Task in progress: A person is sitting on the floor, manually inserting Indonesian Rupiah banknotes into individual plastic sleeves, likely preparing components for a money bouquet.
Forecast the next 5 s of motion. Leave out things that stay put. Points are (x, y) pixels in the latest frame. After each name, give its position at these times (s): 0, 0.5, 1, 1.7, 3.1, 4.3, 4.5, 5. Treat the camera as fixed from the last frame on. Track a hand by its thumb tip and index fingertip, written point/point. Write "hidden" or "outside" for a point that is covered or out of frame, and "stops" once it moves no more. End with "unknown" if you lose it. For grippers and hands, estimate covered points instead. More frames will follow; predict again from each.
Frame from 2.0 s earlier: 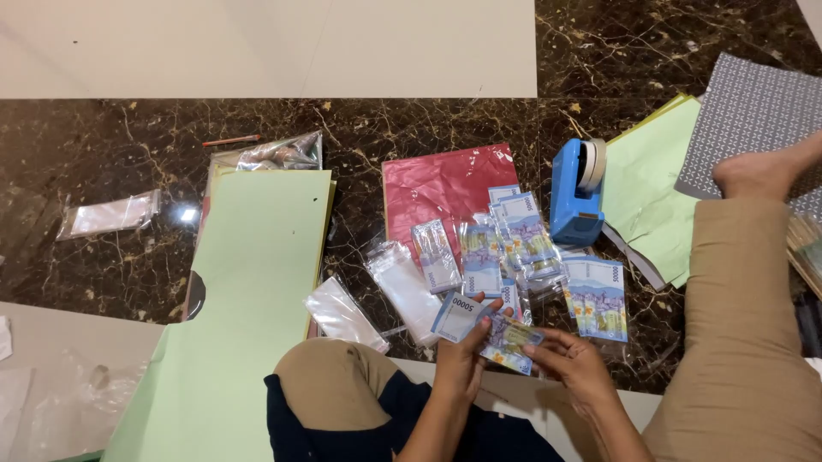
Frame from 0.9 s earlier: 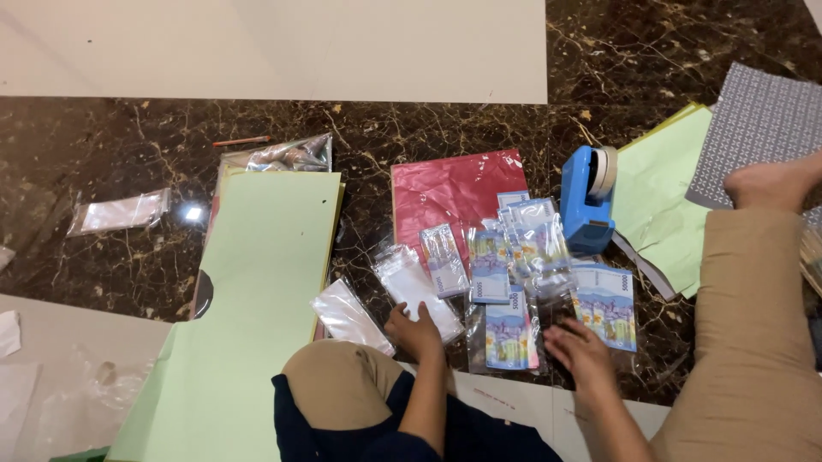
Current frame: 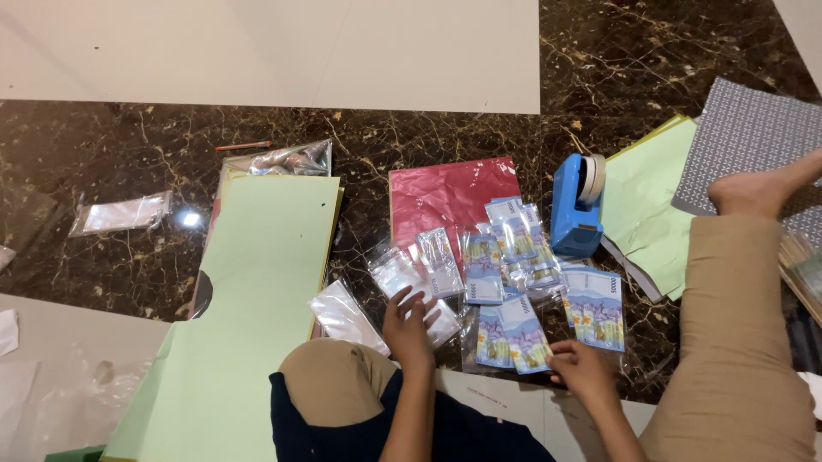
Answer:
blue 50000 rupiah banknote: (524, 334) (557, 306) (555, 305) (574, 313) (534, 342) (530, 353) (522, 348) (511, 343)
clear plastic sleeve: (417, 298) (480, 374) (492, 371) (489, 365) (480, 353) (501, 342) (501, 339) (497, 333)
left hand: (419, 307)/(410, 288) (497, 366)/(504, 345) (461, 328)/(482, 321) (475, 324)/(479, 326) (470, 318)/(472, 308) (499, 336)/(487, 312) stops
right hand: (551, 363)/(552, 351) (605, 326)/(568, 331) (558, 331)/(555, 335) (580, 344)/(586, 322) (571, 369)/(558, 334) (555, 363)/(555, 341) (541, 359)/(542, 335) (526, 362)/(533, 333)

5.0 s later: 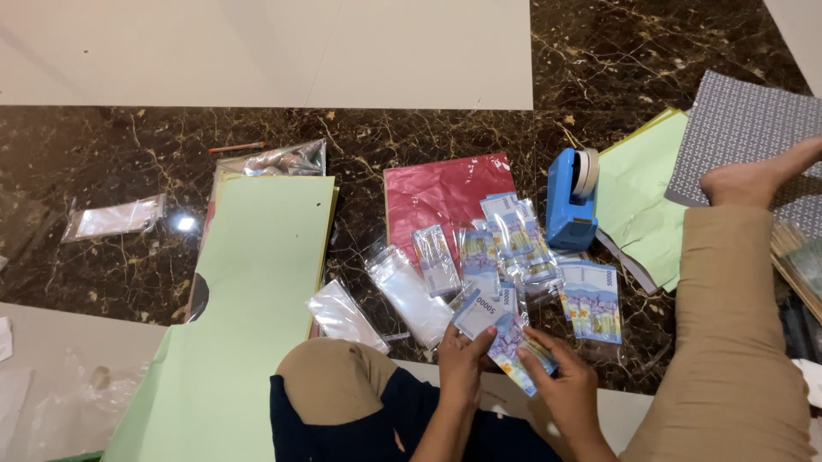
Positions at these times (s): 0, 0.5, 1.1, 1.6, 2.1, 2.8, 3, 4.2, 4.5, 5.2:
blue 50000 rupiah banknote: (505, 340) (503, 340) (506, 337) (497, 346) (489, 346) (479, 341) (478, 339) (481, 332) (480, 332) (520, 297)
clear plastic sleeve: (492, 330) (493, 331) (499, 329) (492, 341) (486, 343) (479, 341) (478, 339) (481, 332) (480, 332) (520, 297)
left hand: (490, 332)/(479, 312) (490, 332)/(479, 313) (501, 340)/(489, 318) (471, 322)/(465, 302) (475, 324)/(460, 294) (462, 316)/(463, 301) (466, 318)/(464, 300) (481, 321)/(479, 301) (475, 318)/(471, 302) (424, 302)/(422, 296)
right hand: (520, 359)/(527, 330) (517, 361)/(522, 348) (519, 359)/(523, 345) (509, 368)/(509, 364) (510, 367)/(508, 357) (518, 365)/(517, 350) (518, 361)/(516, 352) (524, 357)/(524, 342) (532, 370)/(532, 355) (564, 319)/(565, 303)

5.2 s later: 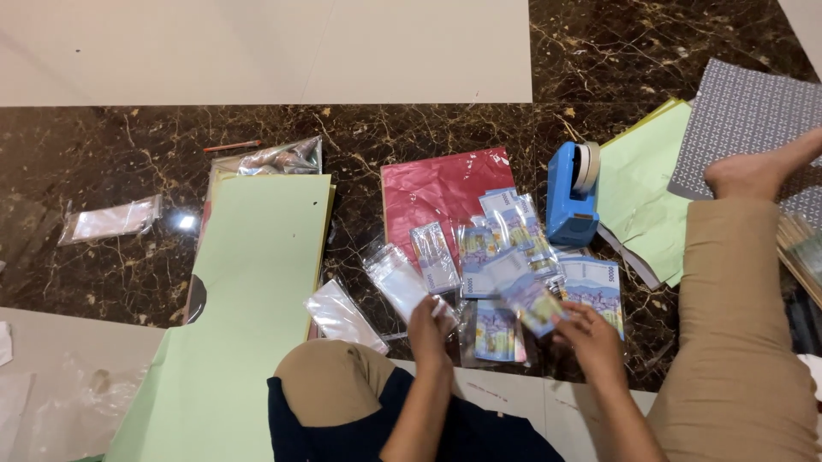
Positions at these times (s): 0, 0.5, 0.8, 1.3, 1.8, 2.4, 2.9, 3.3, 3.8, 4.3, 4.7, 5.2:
blue 50000 rupiah banknote: (524, 291) (526, 244) stops
clear plastic sleeve: (524, 291) (529, 249) stops
blue 50000 rupiah banknote: (496, 330) (496, 330) (495, 324) (519, 329) (568, 306) (554, 324) (563, 342) (556, 345) (558, 348) (564, 358) (560, 357) (545, 365)
clear plastic sleeve: (408, 290) (406, 296) (409, 295) (413, 295) (459, 343) (464, 348) (472, 354) (475, 357) (474, 357) (481, 363) (481, 360) (488, 366)
left hand: (427, 297)/(425, 291) (405, 304)/(380, 307) (391, 305)/(388, 309) (397, 285)/(394, 278) (474, 311)/(471, 309) (489, 329)/(486, 320) (494, 342)/(495, 337) (497, 339)/(494, 341) (495, 339)/(497, 330) (504, 347)/(502, 341) (501, 342)/(500, 338) (505, 352)/(506, 341)
right hand: (569, 312)/(570, 296) (496, 350)/(521, 345) (511, 354)/(519, 345) (553, 349)/(551, 342) (609, 316)/(612, 299) (596, 325)/(591, 305) (599, 340)/(593, 318) (594, 343)/(587, 323) (595, 347)/(589, 329) (600, 354)/(591, 335) (598, 354)/(590, 337) (577, 355)/(568, 340)

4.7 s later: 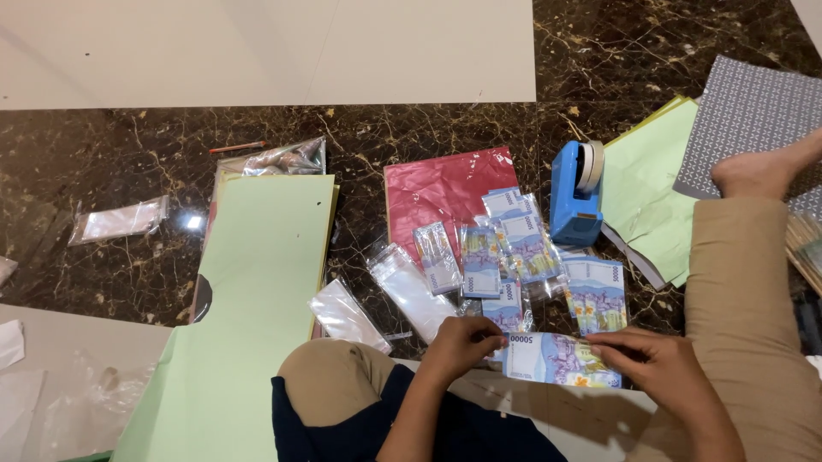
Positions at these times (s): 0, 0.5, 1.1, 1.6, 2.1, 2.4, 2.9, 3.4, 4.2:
blue 50000 rupiah banknote: (561, 359) (545, 367) (527, 364) (522, 360) (540, 316) (520, 325) (511, 325) (505, 321) (496, 317)
clear plastic sleeve: (482, 362) (489, 368) (493, 366) (507, 361) (527, 312) (512, 321) (507, 323) (503, 321) (496, 317)
left hand: (501, 344)/(501, 339) (506, 353)/(507, 342) (504, 347)/(506, 337) (506, 344)/(509, 332) (508, 330)/(506, 327) (485, 319)/(477, 300) (482, 316)/(476, 299) (488, 318)/(485, 309) (496, 326)/(497, 318)
right hand: (600, 356)/(592, 339) (578, 357)/(569, 342) (557, 354)/(551, 335) (533, 362)/(530, 343) (563, 330)/(570, 312) (546, 335)/(544, 323) (546, 341)/(547, 325) (546, 344)/(545, 327) (547, 346)/(545, 333)

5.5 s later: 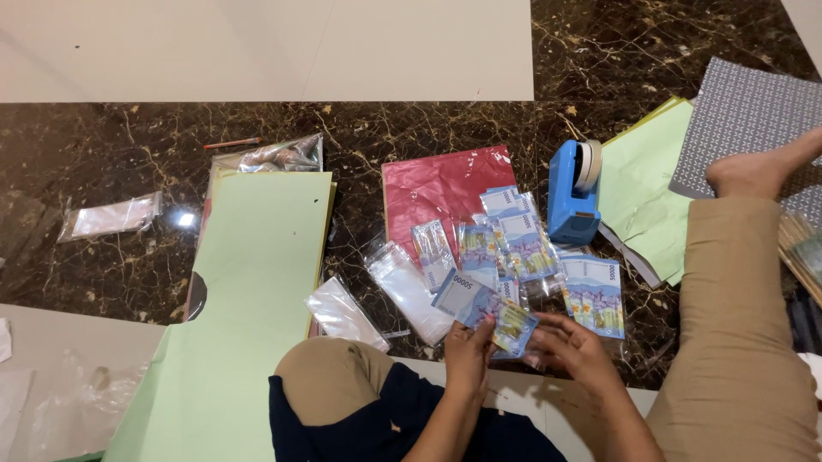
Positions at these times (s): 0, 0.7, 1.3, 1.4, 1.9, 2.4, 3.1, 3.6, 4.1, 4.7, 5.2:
blue 50000 rupiah banknote: (485, 313) (537, 251) (530, 247) stops
clear plastic sleeve: (485, 313) (538, 257) stops
blue 50000 rupiah banknote: hidden (503, 323) (495, 318) (497, 318) (554, 340) (586, 352) (569, 350) (568, 372) (561, 380) (538, 404) (555, 362)
clear plastic sleeve: hidden (413, 291) (409, 288) (410, 287) (441, 320) (478, 382) (479, 410) (477, 411) (478, 409) (498, 408) (530, 352)
left hand: (489, 322)/(487, 311) (406, 298)/(395, 303) (397, 303)/(387, 304) (397, 300)/(386, 304) (440, 319)/(437, 294) (493, 353)/(492, 349) (508, 379)/(507, 373) (508, 384)/(507, 376) (506, 384)/(505, 378) (517, 399)/(513, 384) (515, 379)/(503, 369)
right hand: (537, 336)/(534, 317) (566, 303)/(576, 298) (509, 347)/(520, 340) (514, 348)/(521, 341) (593, 344)/(588, 330) (628, 364)/(635, 344) (611, 358)/(613, 340) (606, 367)/(605, 348) (595, 375)/(593, 354) (569, 399)/(564, 383) (573, 373)/(582, 347)

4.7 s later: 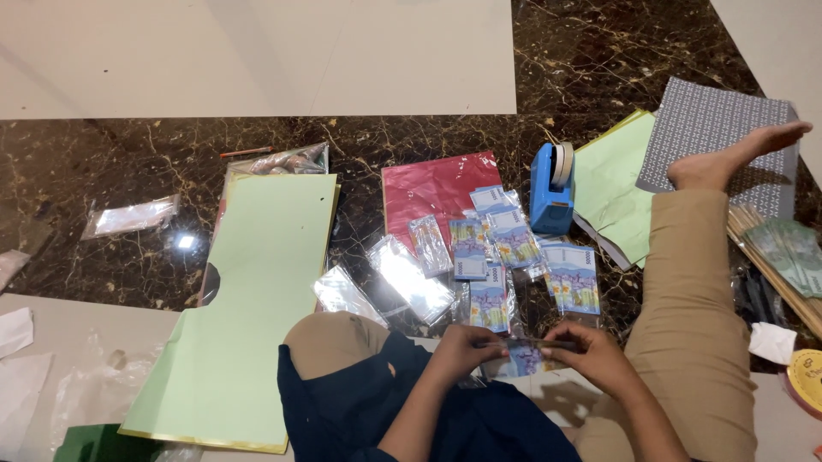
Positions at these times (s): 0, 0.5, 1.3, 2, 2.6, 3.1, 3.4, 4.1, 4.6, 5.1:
blue 50000 rupiah banknote: (523, 358) (536, 325) (516, 340) (504, 331) (497, 327) (494, 327) (488, 332) (485, 329) (473, 325) (522, 259)
clear plastic sleeve: (488, 366) (516, 320) (506, 334) (499, 328) (494, 325) (493, 327) (488, 332) (485, 329) (473, 325) (527, 264)
left hand: (504, 354)/(501, 344) (502, 328)/(492, 319) (481, 332)/(472, 311) (478, 329)/(474, 317) (485, 334)/(478, 319) (486, 333)/(481, 322) (465, 323)/(470, 319) (470, 323)/(476, 320) (459, 322)/(463, 316) (424, 281)/(408, 281)
right hand: (549, 356)/(545, 343) (552, 334)/(559, 314) (527, 354)/(536, 335) (533, 354)/(535, 331) (528, 354)/(530, 339) (528, 353)/(528, 340) (524, 354)/(524, 342) (525, 353)/(525, 342) (537, 337)/(526, 323) (551, 295)/(563, 283)

